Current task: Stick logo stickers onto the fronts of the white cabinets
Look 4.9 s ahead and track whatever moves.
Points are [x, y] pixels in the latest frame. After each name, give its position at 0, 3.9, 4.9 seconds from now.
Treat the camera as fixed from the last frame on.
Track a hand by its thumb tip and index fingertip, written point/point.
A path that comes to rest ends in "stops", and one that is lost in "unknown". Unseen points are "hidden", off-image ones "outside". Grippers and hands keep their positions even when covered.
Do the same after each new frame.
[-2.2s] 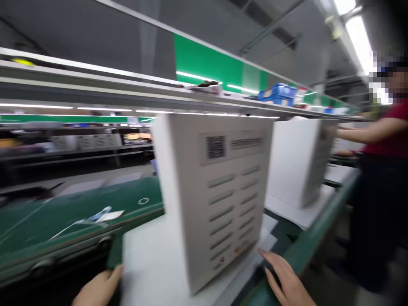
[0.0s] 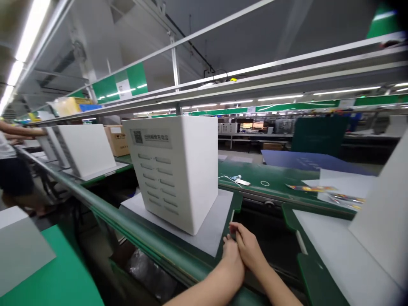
white slotted cabinet: [173, 170] [202, 177] [202, 177]
green pallet with white foam sheet: [182, 221] [202, 238] [202, 238]
colorful logo sticker strip: [305, 189] [304, 180] [312, 221]
right hand: [236, 231]/[228, 225] [305, 185]/[306, 185] unknown

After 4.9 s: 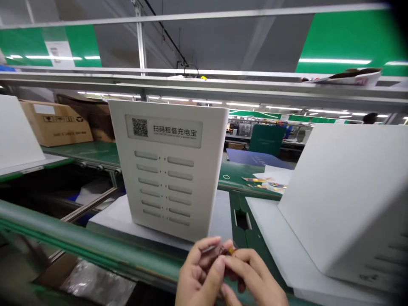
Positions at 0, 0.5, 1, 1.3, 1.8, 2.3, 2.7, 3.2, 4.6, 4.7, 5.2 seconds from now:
colorful logo sticker strip: [255, 207] [256, 296] outside outside outside outside outside outside outside outside outside

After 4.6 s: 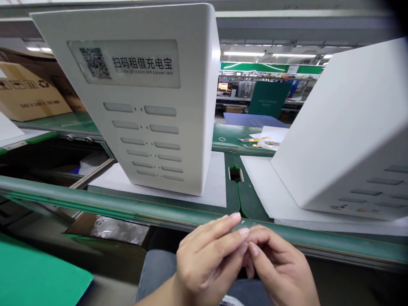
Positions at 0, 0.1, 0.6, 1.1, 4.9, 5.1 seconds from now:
colorful logo sticker strip: [244, 238] [245, 238] [237, 232] [237, 230] [163, 219] [173, 233]
left hand: [238, 245]/[246, 238] [239, 244]/[247, 238] [232, 235]/[239, 228] [230, 237]/[238, 226] [122, 241]/[123, 243] [143, 224]/[148, 221]
right hand: [247, 243]/[243, 257] [247, 241]/[242, 257] [246, 247]/[239, 254] [245, 244]/[239, 253] [197, 187]/[186, 175] [197, 201]/[171, 176]

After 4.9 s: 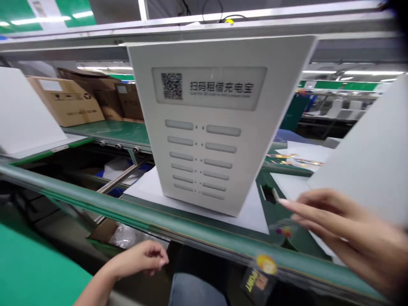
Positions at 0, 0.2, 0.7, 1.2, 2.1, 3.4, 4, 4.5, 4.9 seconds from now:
colorful logo sticker strip: [268, 262] [303, 290] outside [285, 246] [203, 230] [196, 202] stops
left hand: [167, 263]/[166, 264] [235, 261]/[232, 255] [336, 270]/[335, 262] [283, 215]/[274, 212] [174, 214]/[169, 216] [175, 193]/[173, 195] stops
right hand: [315, 227]/[285, 207] [309, 243]/[286, 211] outside/[398, 266] [314, 256]/[285, 247] [239, 237]/[240, 237] [218, 206]/[223, 208] stops

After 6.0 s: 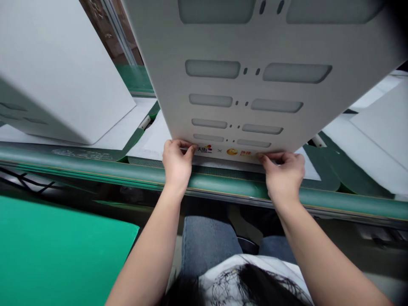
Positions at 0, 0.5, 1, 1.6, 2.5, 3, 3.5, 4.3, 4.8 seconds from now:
left hand: [194, 145]/[188, 146] [212, 160]/[213, 163] [220, 149]/[220, 153] [190, 151]/[187, 156] [187, 154]/[185, 159] [189, 151]/[172, 140] [203, 150]/[169, 111] [217, 151]/[178, 111] [189, 159]/[193, 142]
right hand: [262, 154]/[269, 157] [221, 158]/[216, 161] [244, 159]/[240, 165] [250, 160]/[245, 168] [195, 149]/[192, 156] [262, 162]/[255, 166] [229, 161]/[223, 161] [242, 165]/[234, 168] [243, 169]/[235, 170]

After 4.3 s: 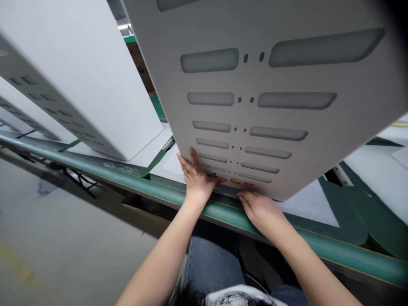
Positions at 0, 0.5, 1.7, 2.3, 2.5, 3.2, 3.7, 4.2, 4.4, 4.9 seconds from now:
clear transfer film: hidden hidden hidden [203, 180] [203, 181] [213, 188] [225, 195] [266, 226] [281, 244] [322, 303]
left hand: [222, 179]/[189, 148] [196, 185]/[200, 170] [201, 169]/[199, 171] [201, 176]/[199, 178] [202, 178]/[201, 179] [212, 192]/[211, 191] [218, 201]/[221, 186] [253, 230]/[267, 219] [264, 247]/[282, 236] [300, 256]/[303, 256]
right hand: [243, 197]/[237, 197] [244, 200]/[239, 199] [245, 200]/[239, 199] [205, 174]/[204, 186] [205, 173]/[203, 180] [214, 184]/[213, 190] [230, 196]/[230, 202] [273, 232]/[275, 243] [292, 252]/[298, 267] outside

